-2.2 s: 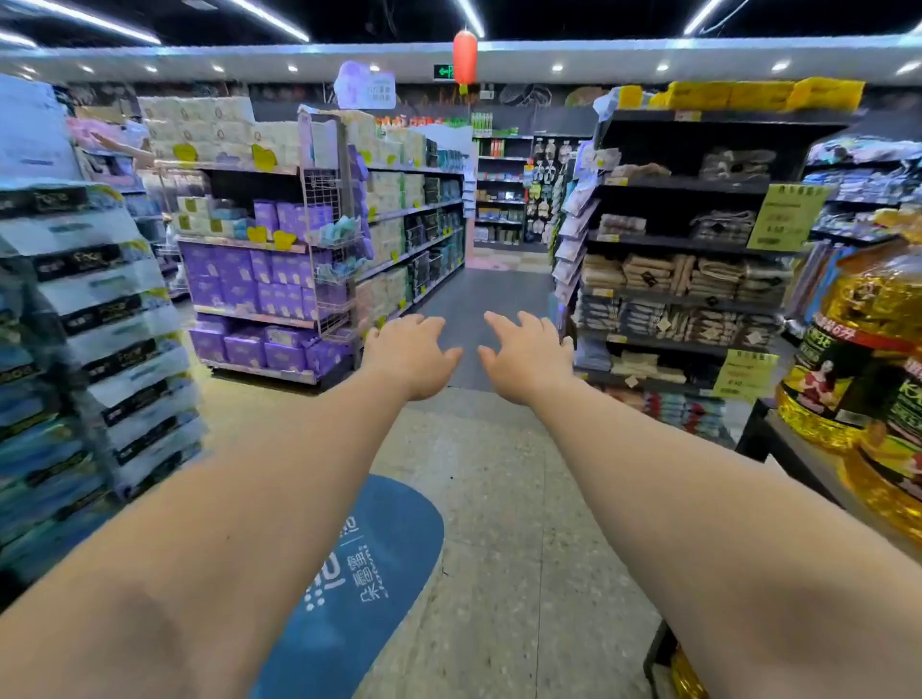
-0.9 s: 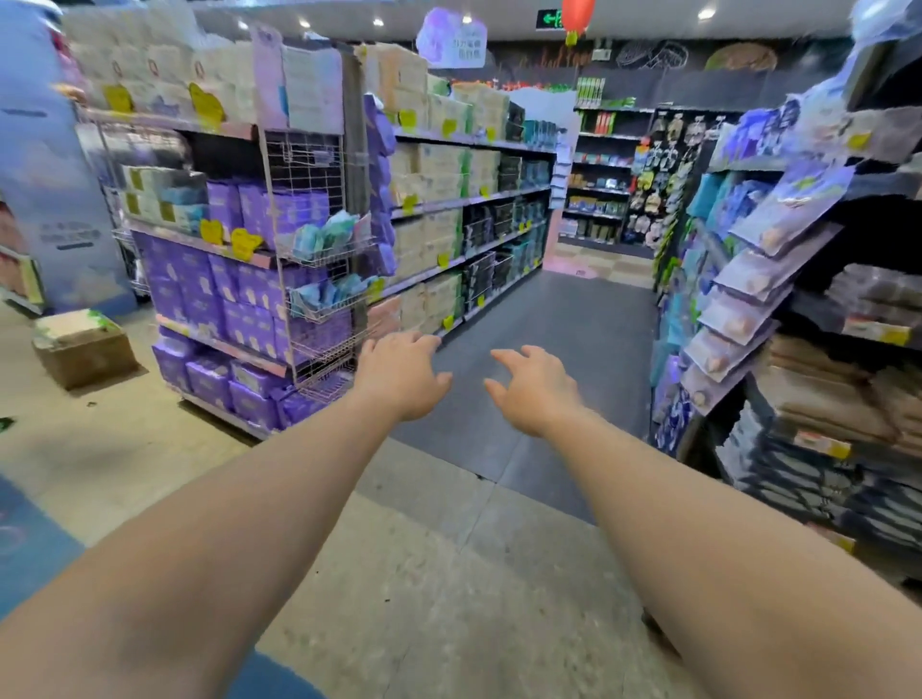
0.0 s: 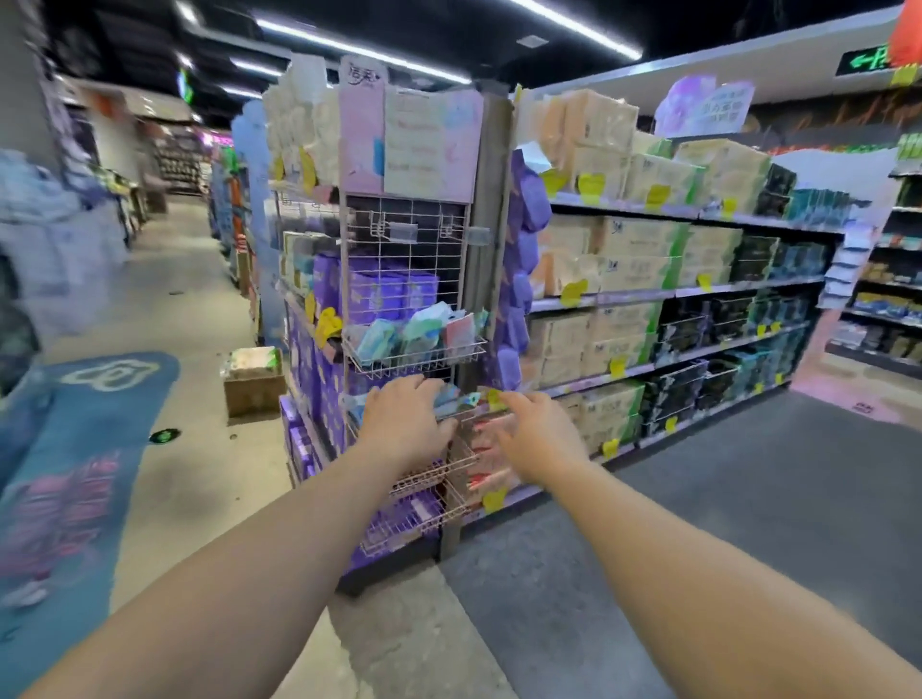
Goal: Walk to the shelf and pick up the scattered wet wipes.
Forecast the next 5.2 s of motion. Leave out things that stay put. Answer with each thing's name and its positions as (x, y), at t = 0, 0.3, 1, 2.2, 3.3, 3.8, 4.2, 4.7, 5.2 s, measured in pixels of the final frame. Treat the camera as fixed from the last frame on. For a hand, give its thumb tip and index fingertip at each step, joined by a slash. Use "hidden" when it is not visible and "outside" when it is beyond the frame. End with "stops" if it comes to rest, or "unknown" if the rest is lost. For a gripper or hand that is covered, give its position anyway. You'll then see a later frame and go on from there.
thick pink-and-blue wipes pack: hidden hidden hidden (400, 305) (410, 296) (450, 286) (441, 290) (437, 294) (439, 298)
thick light-blue wipes pack: hidden (432, 315) (432, 315) (434, 306) (460, 291) (467, 285) (470, 277) stops
flat pink wipes packet: hidden hidden hidden hidden (439, 283) (439, 283) (439, 283) (402, 310) (419, 275)
left hand: (456, 417)/(439, 382) (440, 375)/(421, 350) (417, 328)/(400, 304) (391, 321)/(372, 319) (401, 307)/(384, 300) (439, 300)/(434, 289) (421, 301)/(409, 290) (375, 341)/(363, 339) (395, 298)/(389, 291)
right hand: (494, 423)/(502, 391) (471, 373)/(474, 349) (457, 314)/(454, 298) (433, 318)/(422, 307) (455, 300)/(455, 299) (454, 282)/(450, 293) (441, 292)/(433, 283) (434, 315)/(415, 297) (414, 302)/(403, 276)

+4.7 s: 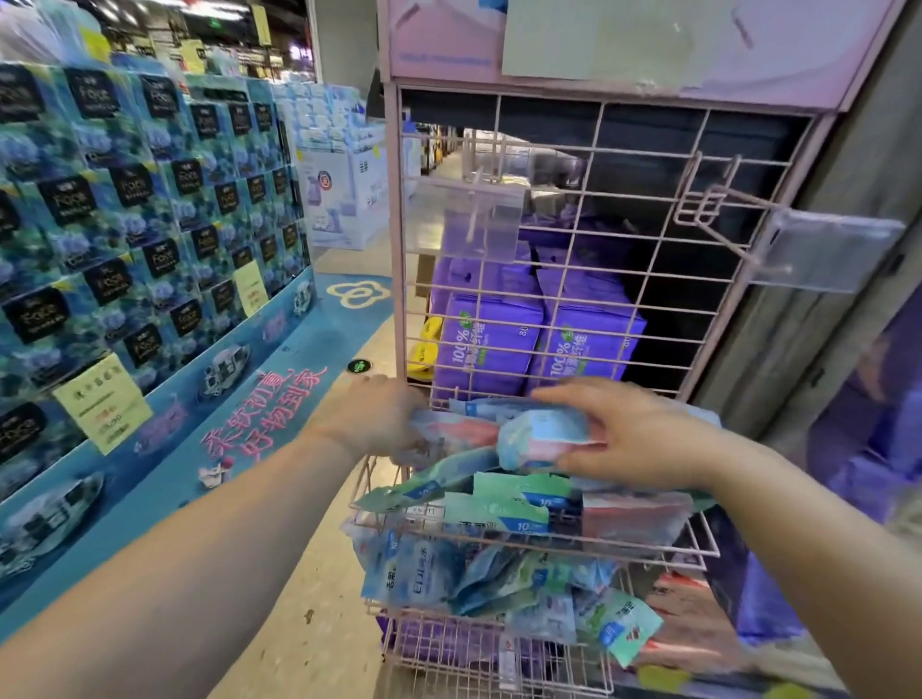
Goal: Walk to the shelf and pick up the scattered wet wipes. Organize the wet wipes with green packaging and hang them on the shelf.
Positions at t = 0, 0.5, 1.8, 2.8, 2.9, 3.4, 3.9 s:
thick pink-and-blue wipes pack: (545, 437) (534, 470) stops
bunch of green wipes packets: (428, 480) (428, 480) (431, 428) (405, 431) (406, 432) (351, 353) (382, 372)
single green wipes packet: (500, 504) (500, 504) (476, 436) (482, 438) (479, 437) (487, 374) (479, 377)
flat pink wipes packet: (455, 428) (485, 377) (638, 401) stops
left hand: (428, 440)/(412, 424) (471, 375)/(471, 350) (444, 381)/(460, 389) (416, 459)/(416, 403) (408, 461)/(419, 402) (383, 363)/(387, 324) (404, 386)/(403, 334)
right hand: (551, 456)/(526, 384) (509, 404)/(510, 323) (472, 394)/(481, 388) (492, 375)/(482, 369) (485, 374)/(475, 367) (513, 319)/(507, 313) (492, 330)/(492, 323)

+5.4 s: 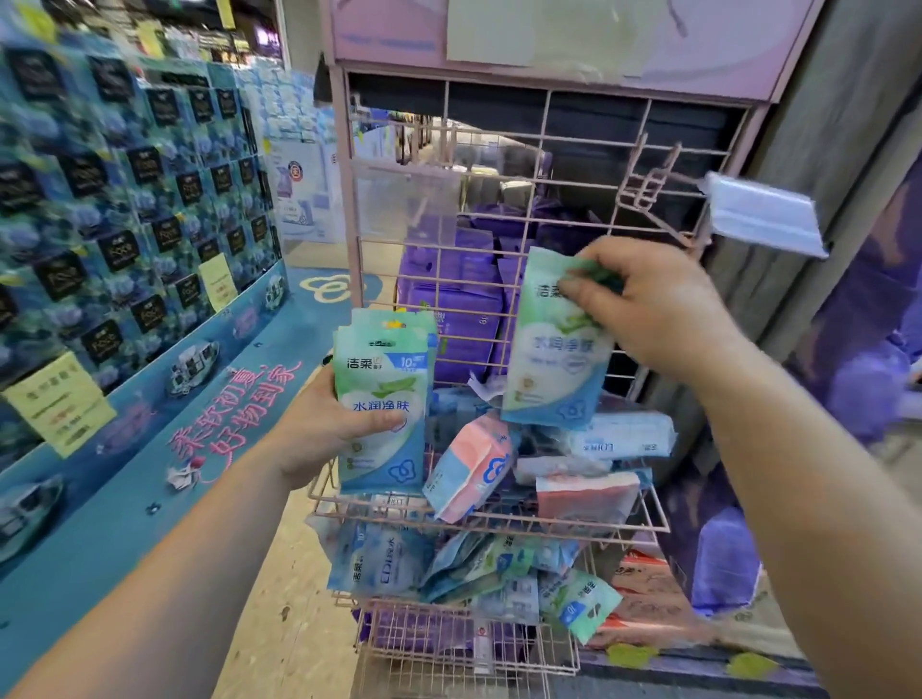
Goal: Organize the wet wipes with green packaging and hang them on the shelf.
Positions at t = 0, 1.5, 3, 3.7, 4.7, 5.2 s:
thick pink-and-blue wipes pack: (470, 467) (470, 467) (478, 462) (473, 486) stops
bunch of green wipes packets: (385, 404) (384, 408) (415, 393) stops
single green wipes packet: (559, 340) (402, 352) (430, 345) (430, 345) (430, 345) hidden
flat pink wipes packet: hidden hidden (520, 393) (496, 354) (491, 354) (471, 347)
flat pink wipes packet: (562, 468) (562, 468) (562, 468) (562, 468) (525, 368) (502, 364)
flat pink wipes packet: (586, 499) (586, 499) (586, 499) (586, 499) (586, 499) (595, 446)
left hand: (408, 427)/(394, 373) (408, 462)/(384, 396) (469, 489)/(451, 430) (512, 390)/(499, 366) (531, 388)/(510, 364) (520, 380)/(493, 361)
right hand: (561, 282)/(563, 281) (410, 426)/(420, 362) (546, 404)/(548, 386) (555, 414)/(549, 406) (600, 279)/(596, 285) (623, 390)/(616, 386)

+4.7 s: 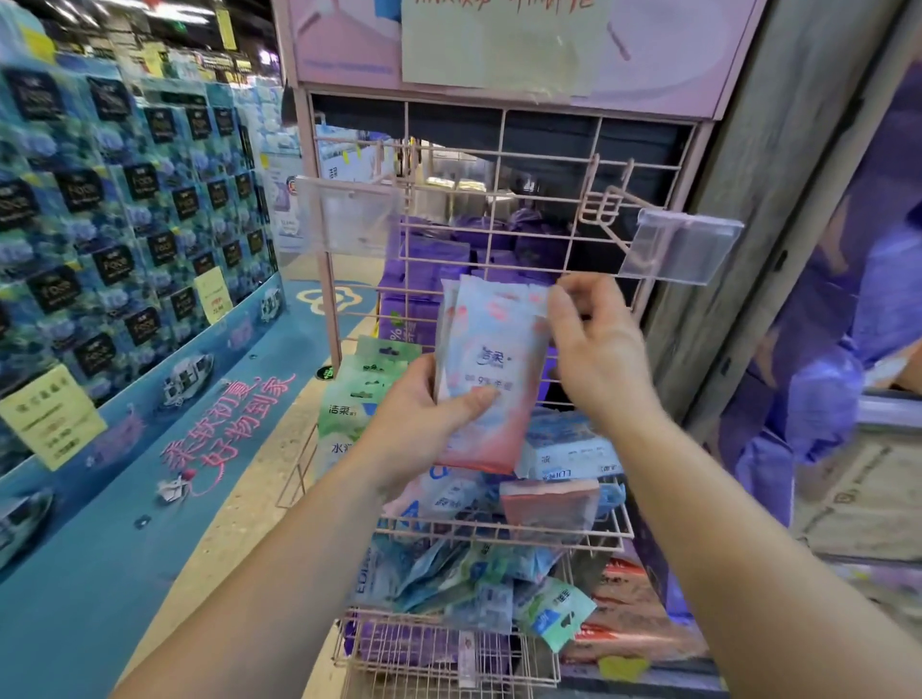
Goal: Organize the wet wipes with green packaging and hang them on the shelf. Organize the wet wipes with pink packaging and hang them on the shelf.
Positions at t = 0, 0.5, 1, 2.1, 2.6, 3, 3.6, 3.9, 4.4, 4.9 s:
thick pink-and-blue wipes pack: (432, 497) (432, 497) (432, 497) (429, 475) (511, 411) (580, 425) (583, 416) stops
flat pink wipes packet: (449, 360) (430, 354) (407, 340) (369, 345) (327, 361) (376, 406) (394, 420) (453, 399) (447, 412) (435, 423)
flat pink wipes packet: (490, 375) (468, 371) (442, 340) (381, 353) (333, 368) (382, 413) (399, 425) (459, 410) (449, 427) (436, 442)
flat pink wipes packet: (549, 510) (563, 450) (514, 359) (389, 360) (339, 373) (388, 418) (404, 433) (460, 427) (447, 447) (430, 467)
left hand: (490, 394)/(473, 370) (478, 386)/(455, 368) (433, 335)/(443, 364) (398, 349)/(405, 345) (352, 363)/(361, 354) (409, 417)/(398, 396) (424, 453)/(403, 412) (466, 463)/(445, 410) (463, 478)/(443, 409) (436, 490)/(433, 429)
right hand: (552, 286)/(550, 292) (578, 395)/(570, 391) (565, 300)/(553, 318) (466, 474)/(464, 404) (503, 449)/(529, 385) (616, 467)/(594, 397) (475, 484)/(493, 420) (469, 457)/(458, 394) (460, 474)/(459, 397) (512, 399)/(498, 365)

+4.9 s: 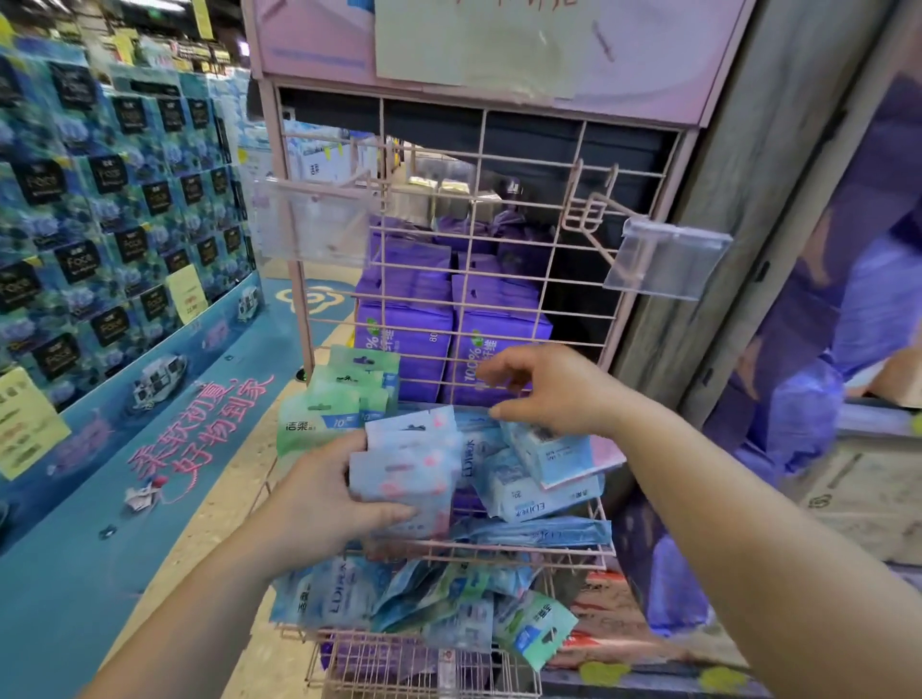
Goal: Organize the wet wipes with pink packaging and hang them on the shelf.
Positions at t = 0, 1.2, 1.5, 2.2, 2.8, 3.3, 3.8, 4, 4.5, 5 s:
flat pink wipes packet: (411, 440) (385, 421) (389, 413) (400, 410) (414, 448) (426, 438) (433, 425) (434, 409) stops
flat pink wipes packet: (412, 458) (391, 450) (400, 449) (410, 447) (414, 463) (427, 446) (434, 433) stops
flat pink wipes packet: (405, 487) (389, 485) (391, 487) (409, 480) (413, 481) (426, 457) (434, 444) (439, 452) stops
bunch of blue wipes packets: (478, 435) hidden hidden (489, 360) (521, 375) (544, 339) (543, 341) (473, 409) (363, 497) (348, 492)
left hand: (412, 511)/(408, 446) (384, 493)/(379, 444) (388, 496)/(385, 443) (416, 475)/(396, 420) (421, 479)/(424, 392) (430, 443)/(436, 372) (430, 442)/(415, 348) (408, 427)/(393, 372) (425, 521)/(402, 465) (356, 497)/(364, 473)
right hand: (491, 413)/(477, 377) (447, 464)/(440, 411) (438, 431)/(432, 417) (492, 351)/(497, 320) (526, 351)/(529, 334) (558, 319)/(570, 303) (571, 321)/(584, 298) (534, 362)/(549, 347) (443, 435)/(442, 431) (454, 484)/(442, 462)

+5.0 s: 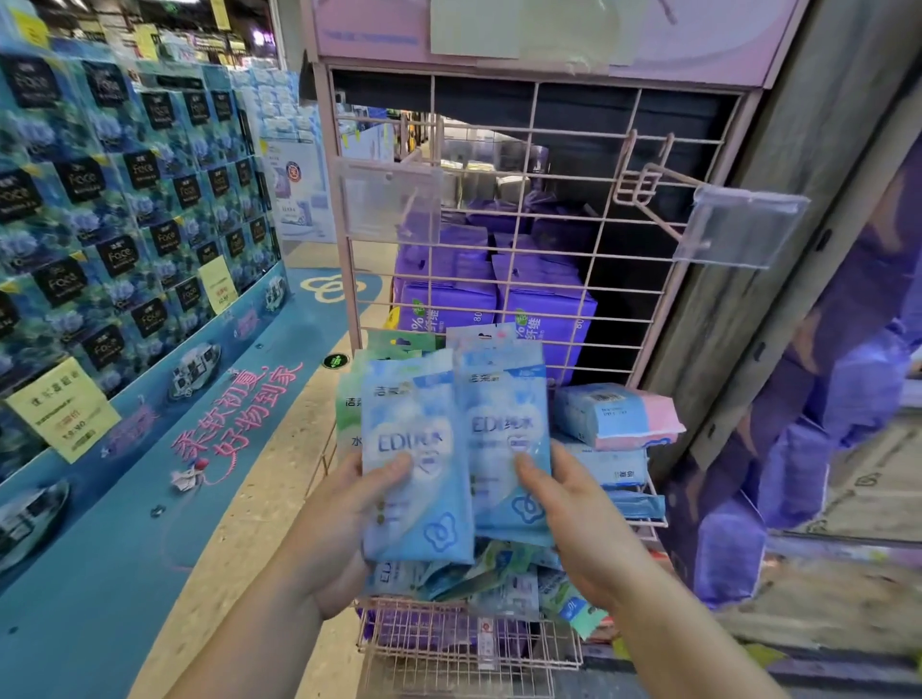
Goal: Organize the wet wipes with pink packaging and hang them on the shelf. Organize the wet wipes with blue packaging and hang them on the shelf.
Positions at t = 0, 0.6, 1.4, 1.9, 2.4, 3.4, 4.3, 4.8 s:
thick pink-and-blue wipes pack: (617, 415) (617, 415) (617, 415) (609, 434) (536, 603) (434, 596) stops
thick light-blue wipes pack: (608, 464) (608, 464) (608, 464) (608, 464) (608, 464) (608, 464) (616, 418) (584, 574)
bunch of blue wipes packets: (454, 450) (412, 474) (473, 514) (382, 481) (315, 455) (314, 472) (371, 475) (376, 476)
single blue wipes packet: (634, 506) (570, 502) (450, 594) (379, 580) (285, 547) (176, 524) (390, 562) (387, 549)
left hand: (419, 468)/(421, 446) (410, 470)/(421, 446) (483, 479)/(475, 472) (389, 461)/(394, 440) (308, 432)/(334, 428) (302, 475)/(346, 436) (379, 483)/(378, 436) (379, 484)/(390, 440)
right hand: (509, 456)/(495, 436) (619, 498)/(611, 478) (524, 537)/(524, 564) (591, 467)/(607, 411) (626, 583)/(546, 586) (465, 560)/(460, 562) (592, 454)/(610, 384) (577, 605)/(598, 539)

